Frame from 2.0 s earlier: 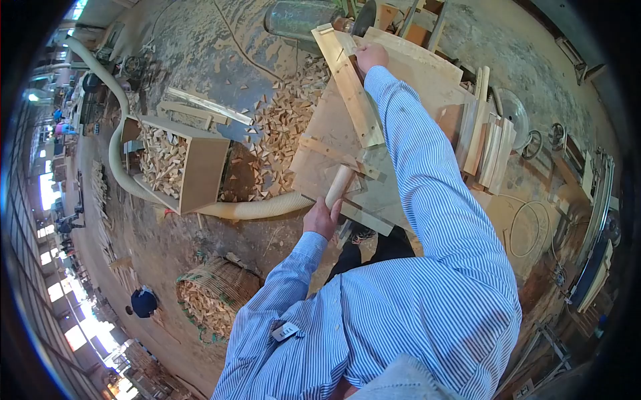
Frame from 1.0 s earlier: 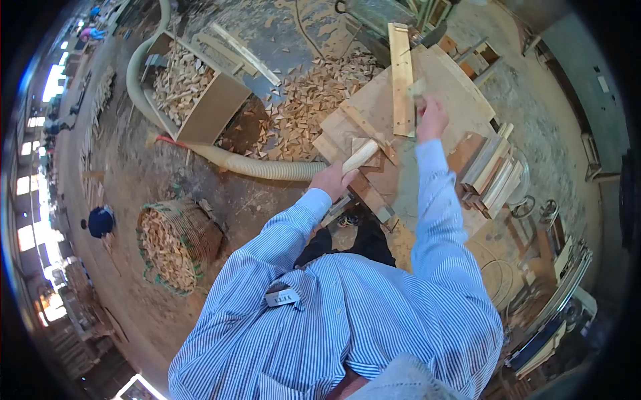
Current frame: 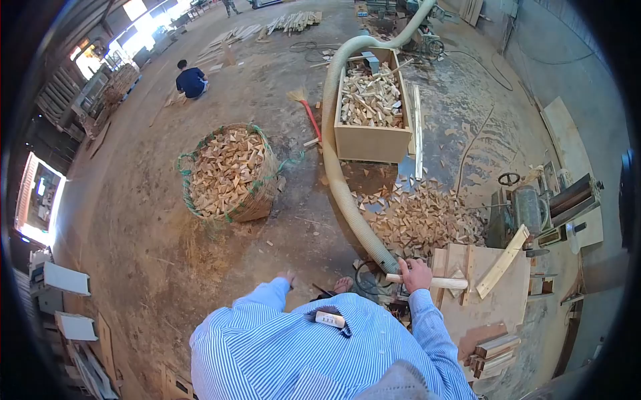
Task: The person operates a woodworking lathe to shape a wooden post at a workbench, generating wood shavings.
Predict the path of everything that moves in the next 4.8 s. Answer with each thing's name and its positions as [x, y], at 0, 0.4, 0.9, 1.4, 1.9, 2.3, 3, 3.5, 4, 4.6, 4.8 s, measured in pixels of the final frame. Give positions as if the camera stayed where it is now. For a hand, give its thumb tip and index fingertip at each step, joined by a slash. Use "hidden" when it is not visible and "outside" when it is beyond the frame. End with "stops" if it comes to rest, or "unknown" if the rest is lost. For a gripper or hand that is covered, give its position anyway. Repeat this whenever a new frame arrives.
plywood saw sled with handle and angled fence: [485, 298] [485, 298] [485, 298] [496, 314] [499, 314] [492, 304] [491, 305] [496, 306] [504, 310] [505, 303] [505, 299]
short wood offcut: [366, 217] [321, 183] hidden hidden hidden hidden hidden hidden hidden hidden hidden
pale wood strip: hidden hidden hidden hidden hidden hidden [508, 349] [507, 363] [502, 282] [510, 261] [511, 258]
left hand: [295, 273]/[292, 282] [314, 188]/[323, 191] [370, 239]/[366, 238] [409, 274]/[407, 268] [418, 282]/[413, 278] [420, 282]/[414, 275] [421, 283]/[413, 276] [420, 282]/[414, 275] [430, 289]/[420, 281] stops
right hand: [402, 262]/[408, 264] [400, 261]/[409, 266] [410, 268]/[418, 264] [482, 339]/[491, 341] [495, 356]/[497, 369] [495, 358]/[501, 366] [479, 358]/[492, 359] [491, 378]/[496, 377] [497, 294]/[497, 292] [508, 268]/[508, 269] [509, 265]/[509, 266]

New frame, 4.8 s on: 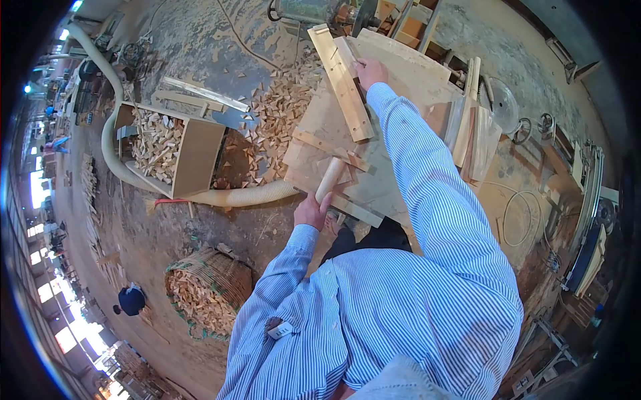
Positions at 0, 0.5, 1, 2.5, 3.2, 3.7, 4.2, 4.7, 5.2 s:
plywood saw sled with handle and angled fence: [376, 130] [377, 120] [401, 87] [377, 117] [404, 80] [400, 94] [381, 113] [382, 102] [398, 76]
pale wood strip: [347, 57] [351, 50] [363, 31] [348, 44] [363, 23] [370, 29] [349, 42] [347, 33] [361, 19]
left hand: [331, 195]/[315, 201] [335, 187]/[319, 194] [348, 158]/[331, 165] [334, 189]/[319, 192] [349, 152]/[333, 156] [345, 164]/[328, 168] [336, 184]/[320, 191] [338, 179]/[323, 187] [351, 154]/[334, 161]
right hand: [354, 63]/[357, 61] [358, 57]/[361, 56] [370, 36]/[371, 36] [352, 51]/[356, 51] [366, 26]/[368, 26] [372, 38]/[380, 34] [356, 47]/[359, 49] [354, 38]/[359, 41] [362, 20]/[367, 24]

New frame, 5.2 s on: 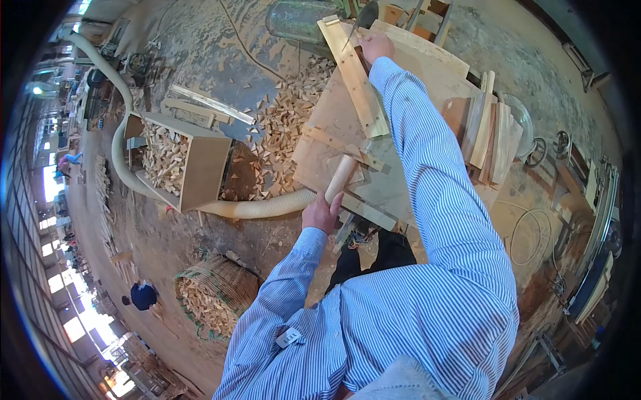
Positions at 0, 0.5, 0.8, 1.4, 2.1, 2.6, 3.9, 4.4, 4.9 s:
plywood saw sled with handle and angled fence: [385, 125] [373, 140] [371, 165] [361, 194] [377, 183] [371, 179] [376, 159] [390, 130] [389, 128]
tan wood strip: hidden hidden hidden hidden [483, 207] [398, 157] [348, 75] [364, 52] [375, 56]
left hand: [341, 195]/[326, 199] [337, 202]/[324, 204] [327, 217]/[317, 218] [317, 240]/[309, 238] [320, 238]/[307, 232] [318, 238]/[304, 237] [325, 225]/[312, 227] [340, 196]/[325, 199] [341, 196]/[325, 199]
right hand: [358, 39]/[364, 43] [367, 57]/[361, 58] [422, 96]/[411, 92] [299, 244]/[296, 226] [483, 230]/[502, 223] [401, 187]/[415, 177] [351, 91]/[360, 82] [366, 64]/[373, 58] [373, 70]/[382, 62]

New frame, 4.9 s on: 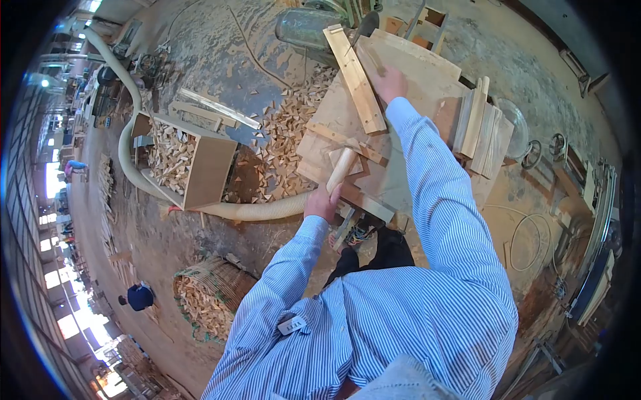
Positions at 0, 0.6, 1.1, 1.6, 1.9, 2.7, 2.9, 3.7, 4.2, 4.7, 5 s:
plywood saw sled with handle and angled fence: [387, 124] [373, 152] [373, 149] [384, 128] [386, 124] [381, 133] [382, 130] [385, 129] [375, 150] [371, 149] [377, 139]
tan wood strip: [374, 60] [354, 82] [351, 72] [362, 54] [363, 53] [358, 59] [360, 55] [363, 60] [356, 79] [345, 68] [350, 58]
left hand: [341, 186]/[326, 190] [327, 215]/[313, 218] [327, 212]/[314, 216] [339, 189]/[324, 194] [341, 186]/[325, 190] [336, 196]/[321, 199] [338, 193]/[323, 197] [339, 192]/[324, 194] [328, 214]/[314, 216] [326, 214]/[312, 217] [333, 203]/[319, 207]
right hand: [372, 72]/[380, 66] [358, 93]/[363, 91] [352, 81]/[359, 79] [363, 63]/[366, 63] [365, 60]/[369, 59] [360, 68]/[366, 65] [361, 66]/[366, 64] [365, 74]/[371, 68] [358, 92]/[366, 88] [349, 76]/[355, 73] [354, 66]/[359, 65]

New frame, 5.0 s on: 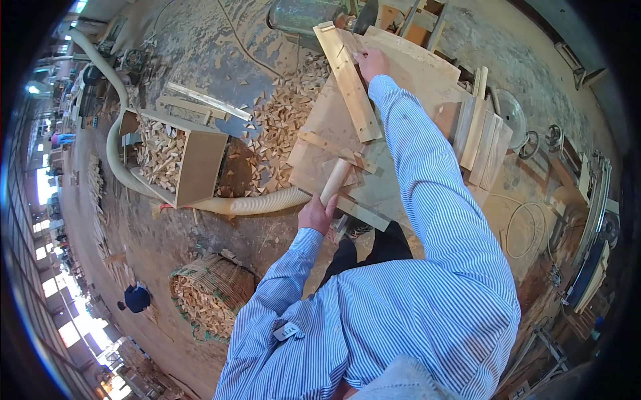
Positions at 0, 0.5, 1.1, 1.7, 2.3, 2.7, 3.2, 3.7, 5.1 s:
plywood saw sled with handle and angled fence: [381, 130] [392, 110] [383, 129] [373, 142] [385, 121] [391, 109] [381, 124] [364, 166] [337, 214]
tan wood strip: [352, 45] [366, 31] [363, 58] [344, 54] [354, 37] [363, 30] [357, 51] hidden hidden
left hand: [336, 197]/[321, 202] [346, 174]/[330, 178] [336, 197]/[322, 201] [328, 212]/[314, 217] [339, 189]/[325, 194] [346, 176]/[331, 181] [339, 189]/[324, 196] [322, 217]/[312, 218] [310, 243]/[303, 238]
right hand: [355, 54]/[360, 53] [365, 38]/[369, 36] [366, 64]/[372, 64] [347, 58]/[354, 61] [358, 40]/[363, 45] [364, 34]/[370, 37] [352, 54]/[363, 50] [420, 105]/[421, 101] [353, 237]/[355, 217]

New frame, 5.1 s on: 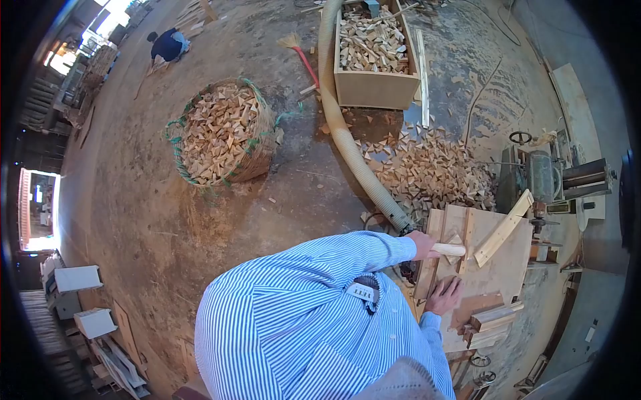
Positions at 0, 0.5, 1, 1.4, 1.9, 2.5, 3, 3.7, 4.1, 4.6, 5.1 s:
plywood saw sled with handle and angled fence: [478, 270] [476, 271] [479, 274] [483, 278] [483, 288] [482, 278] stops
brownish wood strip: hidden hidden hidden hidden [499, 347] [516, 315] [524, 299] [472, 272] stops
left hand: [438, 257]/[429, 245] [438, 257]/[429, 245] [440, 258]/[431, 245] [440, 256]/[430, 243] [438, 255]/[431, 242] [437, 256]/[430, 241] [440, 258]/[430, 242] [418, 254]/[411, 243] [332, 249]/[322, 253] [326, 220]/[321, 227] [414, 229]/[413, 215]
right hand: [443, 283]/[458, 278] [443, 282]/[458, 278] [443, 283]/[457, 279] [454, 302]/[470, 297] [494, 339]/[502, 343] [514, 314]/[518, 318] [536, 309]/[541, 305] [469, 275]/[483, 275] stops

